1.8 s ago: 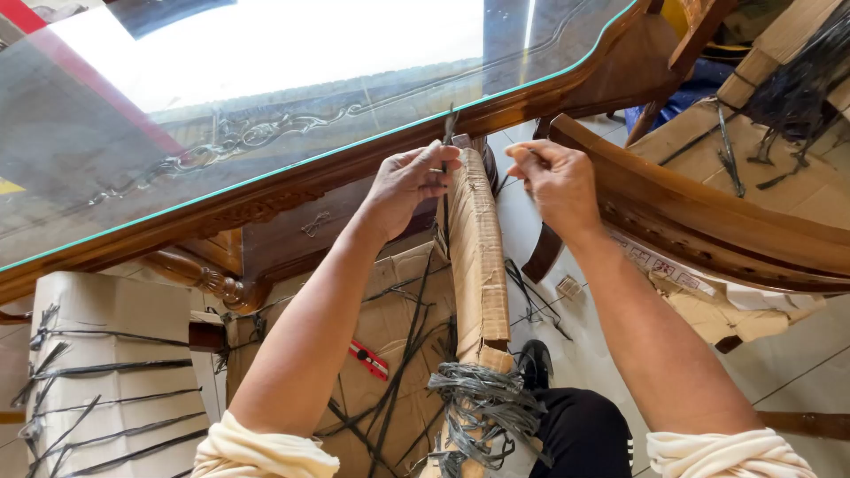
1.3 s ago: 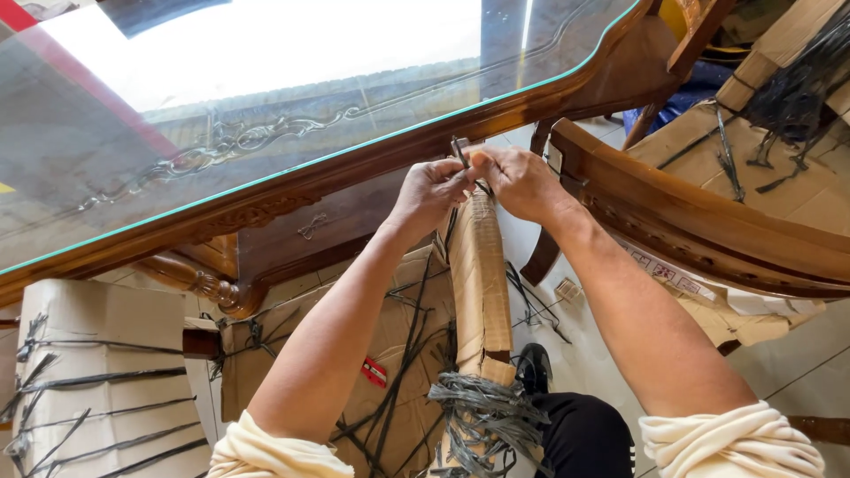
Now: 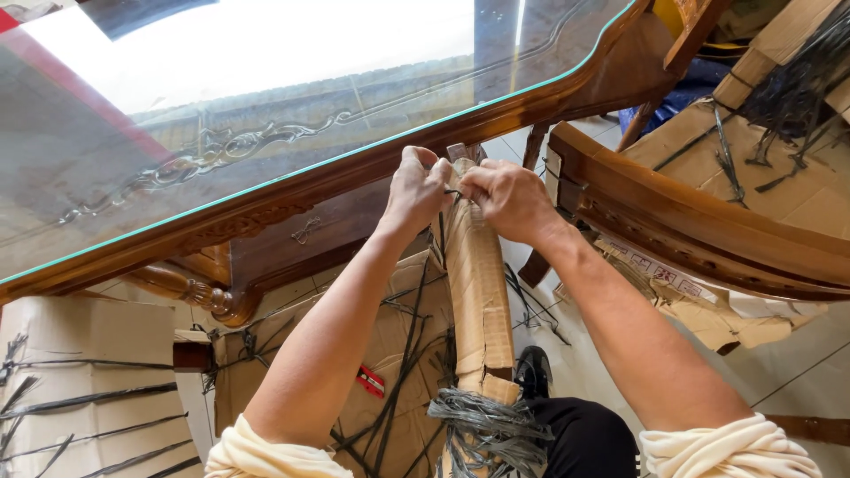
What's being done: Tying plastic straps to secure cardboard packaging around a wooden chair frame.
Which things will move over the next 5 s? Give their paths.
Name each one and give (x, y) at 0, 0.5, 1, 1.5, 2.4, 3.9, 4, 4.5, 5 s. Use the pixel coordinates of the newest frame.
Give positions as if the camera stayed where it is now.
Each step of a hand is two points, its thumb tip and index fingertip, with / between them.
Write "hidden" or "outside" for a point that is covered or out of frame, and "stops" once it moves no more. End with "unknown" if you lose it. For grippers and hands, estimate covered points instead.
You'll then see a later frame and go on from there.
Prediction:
black plastic strap: (453, 193) (459, 186) (468, 188) (486, 177) (473, 184) (468, 189) (467, 187) (473, 185) (474, 170)
left hand: (448, 159)/(439, 164) (457, 186)/(450, 187) (444, 177)/(449, 186) (488, 187)/(484, 180) (468, 181)/(457, 169) (457, 187)/(465, 171) (457, 186)/(464, 170) (454, 190)/(451, 178) (417, 246)/(410, 238)
right hand: (467, 186)/(464, 186) (469, 176)/(469, 183) (510, 185)/(514, 199) (492, 158)/(485, 165) (481, 194)/(487, 204) (472, 176)/(463, 175) (473, 176)/(468, 176) (493, 176)/(493, 172) (553, 239)/(551, 229)

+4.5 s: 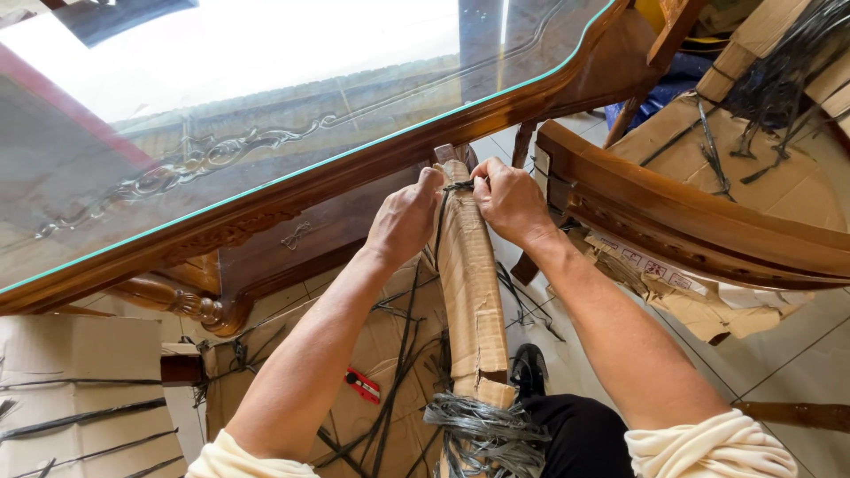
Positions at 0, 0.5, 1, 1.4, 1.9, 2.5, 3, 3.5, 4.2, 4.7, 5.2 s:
black plastic strap: hidden hidden hidden hidden hidden (430, 435) (446, 455) (448, 402) (480, 422) (468, 376) (236, 325)
left hand: (438, 193)/(434, 181) (401, 251)/(393, 242) (397, 393)/(403, 397) (409, 431)/(416, 417) (423, 446)/(423, 402) (413, 435)/(421, 422) (437, 474)/(435, 438) (398, 416)/(405, 404) (400, 429)/(401, 413) (257, 391)/(272, 408) (154, 357)/(181, 357)
right hand: (477, 178)/(477, 174) (539, 241)/(537, 230) (602, 415)/(601, 404) (560, 455)/(552, 438) (448, 456)/(448, 436) (450, 456)/(440, 426) (461, 462)/(446, 440) (519, 452)/(510, 421) (608, 434)/(602, 429) (792, 374)/(801, 369) (493, 312)/(483, 320)

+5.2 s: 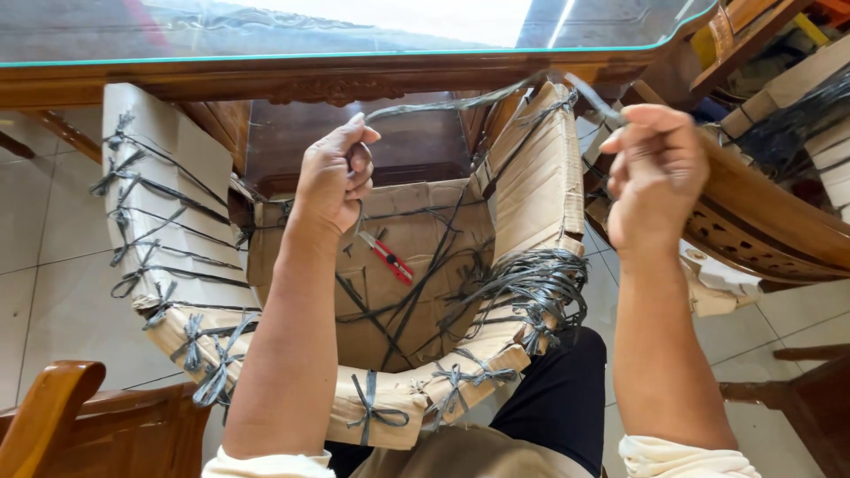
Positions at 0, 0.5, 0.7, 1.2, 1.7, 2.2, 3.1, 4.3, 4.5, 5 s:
black plastic strap: (465, 102) (491, 201) (492, 197) (497, 200) (473, 256) (505, 252) (589, 243) (570, 203) (568, 203) (556, 200)
left hand: (364, 123)/(372, 137) (484, 191)/(483, 199) (462, 185)/(458, 198) (448, 201)/(446, 205) (439, 245)/(438, 247) (475, 274)/(475, 277) (524, 192)/(519, 206) (574, 206)/(572, 208) (571, 200)/(576, 203) (561, 182)/(565, 180)
right hand: (653, 122)/(654, 117) (504, 199)/(496, 183) (531, 207)/(524, 208) (596, 195)/(587, 203) (561, 258)/(552, 257) (496, 277)/(491, 271) (607, 243)/(597, 258) (586, 181)/(569, 201) (581, 185)/(568, 207) (565, 194)/(567, 190)

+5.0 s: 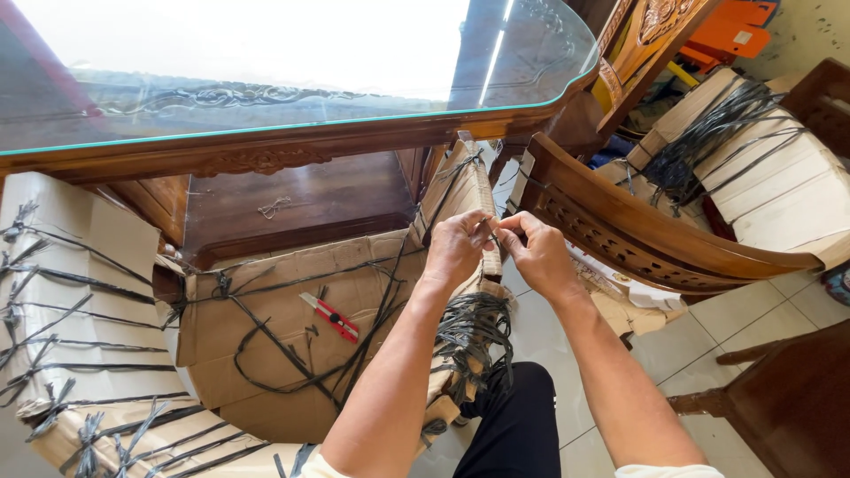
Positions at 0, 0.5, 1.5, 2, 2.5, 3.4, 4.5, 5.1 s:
black plastic strap: (493, 238) (490, 247) (496, 236) (490, 242) (486, 247) (482, 253) (501, 246) (498, 247)
left hand: (494, 222)/(498, 219) (491, 219)/(488, 229) (501, 218)/(498, 223) (491, 216)/(493, 234) (486, 217)/(488, 239) (483, 228)/(485, 254) (501, 231)/(494, 253) (475, 221)/(475, 238)
right hand: (498, 231)/(500, 228) (488, 252)/(493, 236) (499, 237)/(500, 233) (492, 243)/(495, 235) (495, 251)/(487, 239) (496, 263)/(484, 247) (504, 237)/(500, 245) (517, 253)/(519, 260)

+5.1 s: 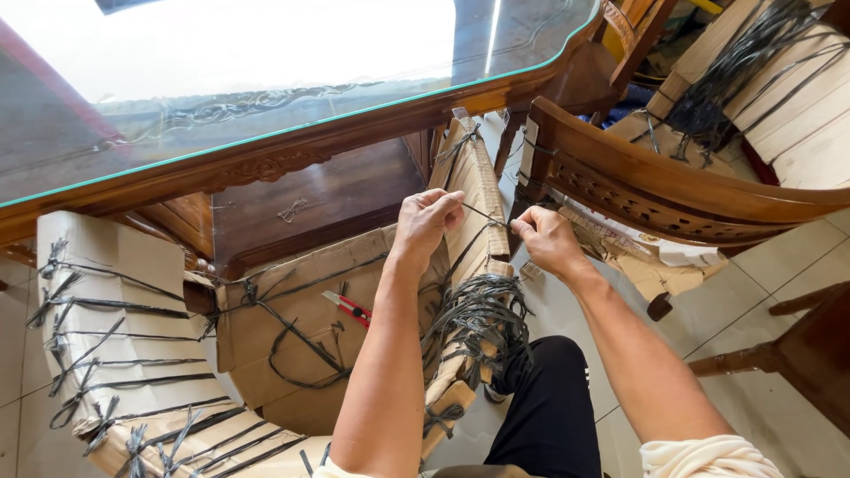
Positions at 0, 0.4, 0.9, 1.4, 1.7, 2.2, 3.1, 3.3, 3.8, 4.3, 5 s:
left hand: (463, 196)/(464, 213) (456, 190)/(465, 209) (441, 189)/(453, 202) (441, 192)/(453, 207) (443, 188)/(456, 202) (441, 191)/(453, 203) stops
right hand: (512, 222)/(516, 229) (514, 227)/(518, 237) (547, 210)/(542, 228) outside (553, 226)/(541, 237) (525, 225)/(515, 235) (538, 215)/(518, 224) (528, 215)/(521, 222) (554, 216)/(544, 219) (513, 220)/(512, 217) (526, 216)/(525, 228)

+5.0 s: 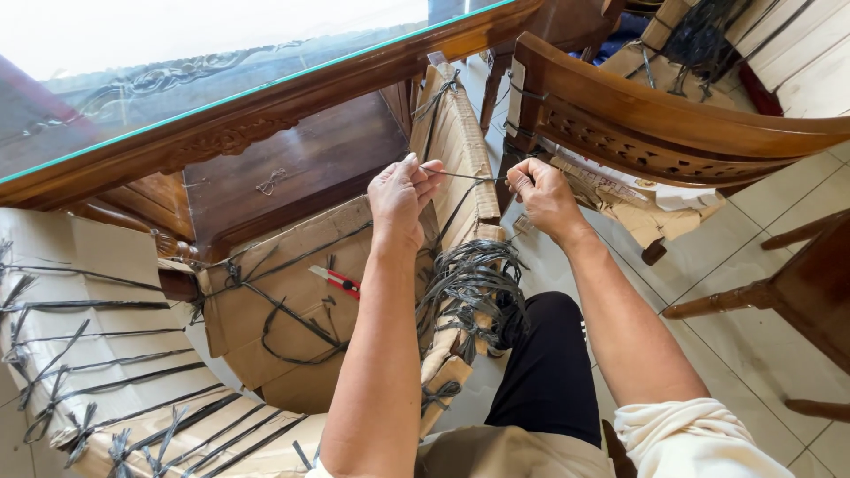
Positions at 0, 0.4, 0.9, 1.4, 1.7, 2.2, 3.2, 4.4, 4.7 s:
left hand: (412, 155)/(424, 168) (411, 158)/(422, 168) (389, 158)/(401, 180) (456, 174)/(454, 192) (465, 149)/(473, 157) (481, 178)/(488, 173) (461, 169)/(453, 171) (451, 176)/(462, 161) (465, 187)/(477, 167)
right hand: (508, 171)/(508, 183) (517, 176)/(513, 192) (492, 175)/(491, 165) (493, 174)/(493, 195) (503, 173)/(500, 188) (487, 161)/(491, 159) (491, 187)/(486, 204) (489, 158)/(475, 166) (472, 173)/(458, 172)

